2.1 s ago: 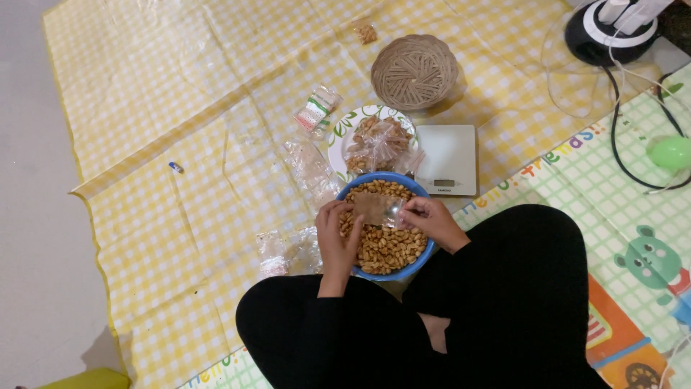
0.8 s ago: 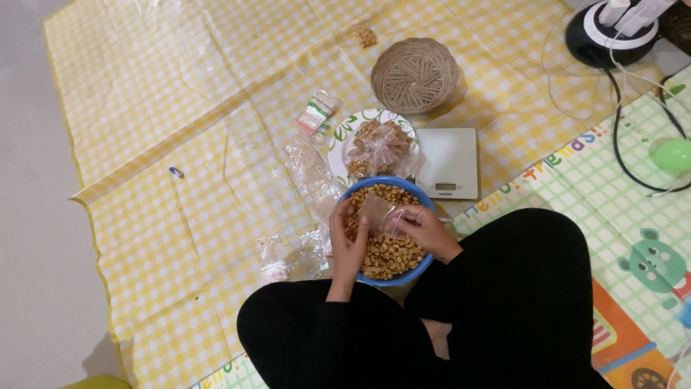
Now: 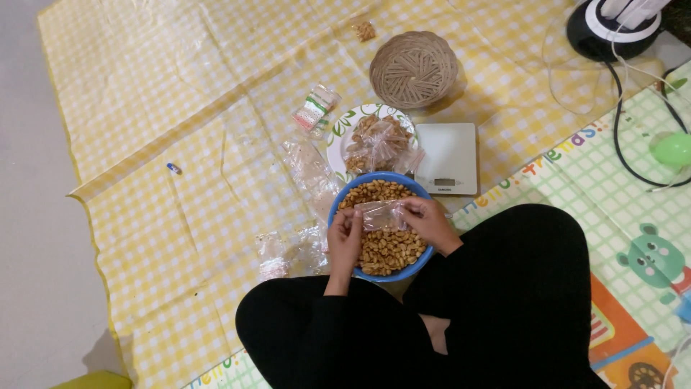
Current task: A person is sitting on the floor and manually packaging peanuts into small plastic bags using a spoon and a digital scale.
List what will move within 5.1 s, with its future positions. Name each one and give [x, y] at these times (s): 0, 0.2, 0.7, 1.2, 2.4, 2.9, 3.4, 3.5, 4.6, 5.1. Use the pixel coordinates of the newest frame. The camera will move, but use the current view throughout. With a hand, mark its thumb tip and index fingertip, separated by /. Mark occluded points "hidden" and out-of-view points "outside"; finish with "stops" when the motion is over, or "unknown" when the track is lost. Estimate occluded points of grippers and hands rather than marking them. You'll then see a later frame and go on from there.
small clear plastic bag: [379, 215] [378, 215] [386, 224] [381, 223] [337, 214] [336, 214] [336, 214] [337, 214] [347, 215] [358, 215]
metal spoon: [443, 215] [443, 215] [443, 215] hidden [398, 199] [390, 204] [389, 209] [392, 213] [398, 203] [404, 197]
left hand: [359, 213]/[362, 214] [361, 213]/[356, 204] [400, 241]/[390, 206] [395, 233]/[381, 208] [353, 207]/[327, 195] [352, 206]/[328, 195] [352, 207]/[329, 194] [352, 207]/[329, 194] [364, 213]/[343, 198] [372, 224]/[355, 204]
right hand: [400, 211]/[396, 203] [398, 211]/[394, 206] [392, 228]/[390, 221] [396, 212]/[394, 211] [418, 189]/[409, 191] [410, 195]/[400, 198] [405, 198]/[396, 203] [403, 200]/[395, 204] [416, 191]/[408, 195] [426, 185]/[416, 190]

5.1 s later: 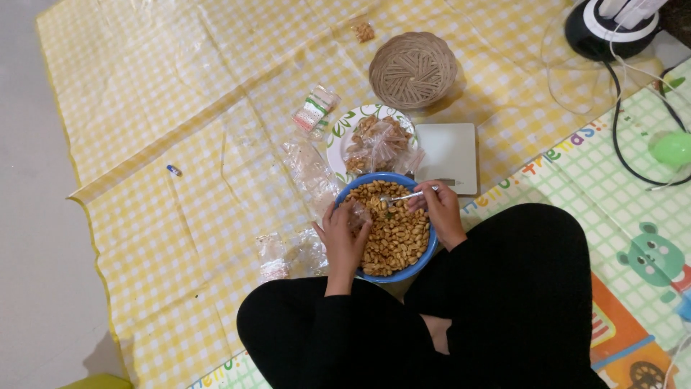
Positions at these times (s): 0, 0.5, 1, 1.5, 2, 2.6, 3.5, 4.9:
small clear plastic bag: [358, 215] [367, 216] [369, 214] [351, 214] [342, 212] [341, 212] [362, 212] [350, 212]
metal spoon: [404, 197] [395, 205] [392, 206] [414, 196] [396, 200] [399, 208] [409, 193] [416, 220]
left hand: [372, 223]/[355, 204] [378, 223]/[365, 203] [380, 220]/[366, 202] [369, 211]/[349, 197] [355, 207]/[336, 196] [354, 207]/[335, 195] [378, 218]/[361, 200] [338, 209]/[340, 191]
right hand: [426, 185]/[416, 190] [413, 193]/[404, 197] [414, 197]/[404, 200] [428, 186]/[422, 190] [411, 192]/[403, 195] [402, 201]/[394, 206] [435, 182]/[424, 187] [430, 211]/[426, 216]

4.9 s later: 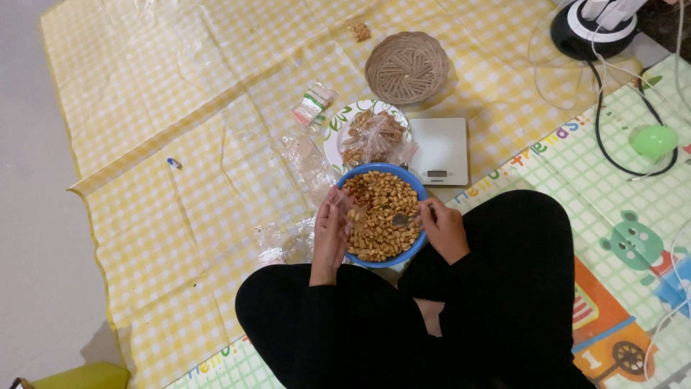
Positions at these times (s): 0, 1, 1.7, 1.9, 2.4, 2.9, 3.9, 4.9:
small clear plastic bag: [345, 207] [342, 208] [357, 212] [363, 214] [351, 207] [340, 214] [388, 230] [412, 198]
metal spoon: [409, 215] [392, 214] [409, 197] [403, 199] [407, 196] [409, 219] hidden [396, 217]
left hand: [334, 204]/[335, 187] [335, 200]/[328, 185] [373, 216]/[355, 193] [376, 217]/[360, 193] [360, 213]/[343, 190] [337, 207]/[336, 196] [398, 247]/[391, 225] [324, 219]/[334, 221]
right hand: [423, 207]/[419, 211] [407, 203]/[398, 206] [436, 188]/[425, 190] [427, 193]/[417, 194] [434, 198]/[424, 196] [425, 221]/[426, 218] [399, 222]/[399, 219] [429, 195]/[430, 196]

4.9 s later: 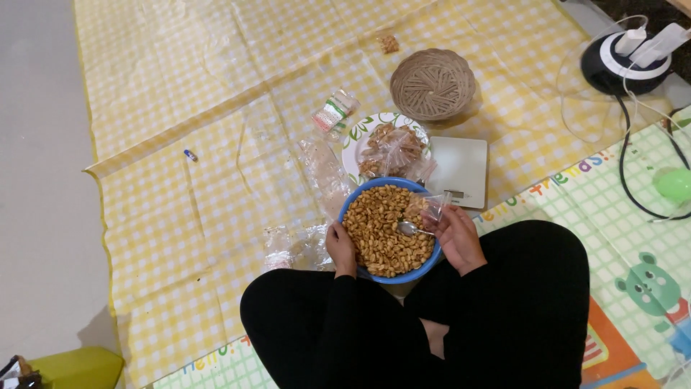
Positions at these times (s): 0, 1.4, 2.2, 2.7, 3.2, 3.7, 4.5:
small clear plastic bag: [428, 210] [372, 160] [368, 162] hidden hidden hidden hidden
blue bowl of peanuts: [391, 230] [389, 230] [389, 230] [394, 229] [395, 223] [381, 225] [377, 226]
left hand: [336, 222]/[345, 224] [342, 218]/[345, 217] [342, 217]/[344, 217] [345, 218]/[345, 216] [345, 220]/[345, 217] [328, 218]/[329, 215] [244, 286]/[250, 265]
right hand: [446, 208]/[447, 209] [375, 159]/[376, 147] [371, 157]/[371, 152] [425, 189]/[422, 182] [444, 221]/[455, 221] [430, 228]/[432, 213] [536, 223]/[548, 211]

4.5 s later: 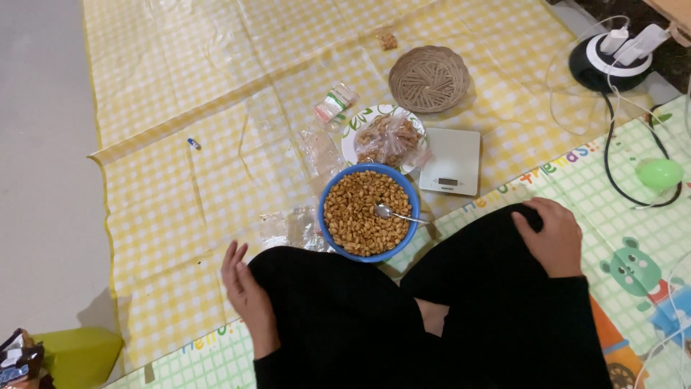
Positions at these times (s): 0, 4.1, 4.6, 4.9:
right hand: [517, 216]/[528, 204] [549, 77]/[554, 81] [518, 64]/[563, 69] [502, 80]/[568, 51]

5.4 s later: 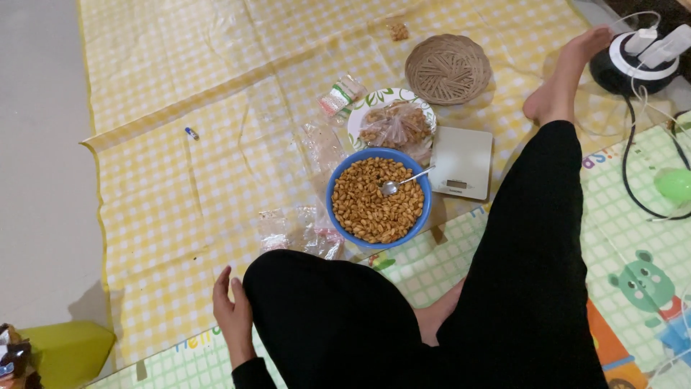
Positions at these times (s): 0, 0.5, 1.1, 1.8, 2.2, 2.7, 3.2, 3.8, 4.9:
metal spoon: [404, 182] [404, 182] [404, 182] [407, 207] [399, 206] [401, 214] [390, 216] [374, 248] [375, 218]
blue bowl of peanuts: [378, 199] [380, 196] [375, 201] [384, 222] stops
left hand: [239, 280]/[234, 268] [336, 212]/[328, 199] [328, 216]/[324, 202] [335, 232]/[333, 219] stops
right hand: [532, 45]/[602, 35] [567, 227]/[576, 212] [425, 213]/[427, 206] [440, 210]/[443, 204] [426, 211]/[427, 204] [433, 226]/[427, 220] [425, 239]/[418, 230] [408, 261]/[394, 251] [402, 233]/[392, 225]

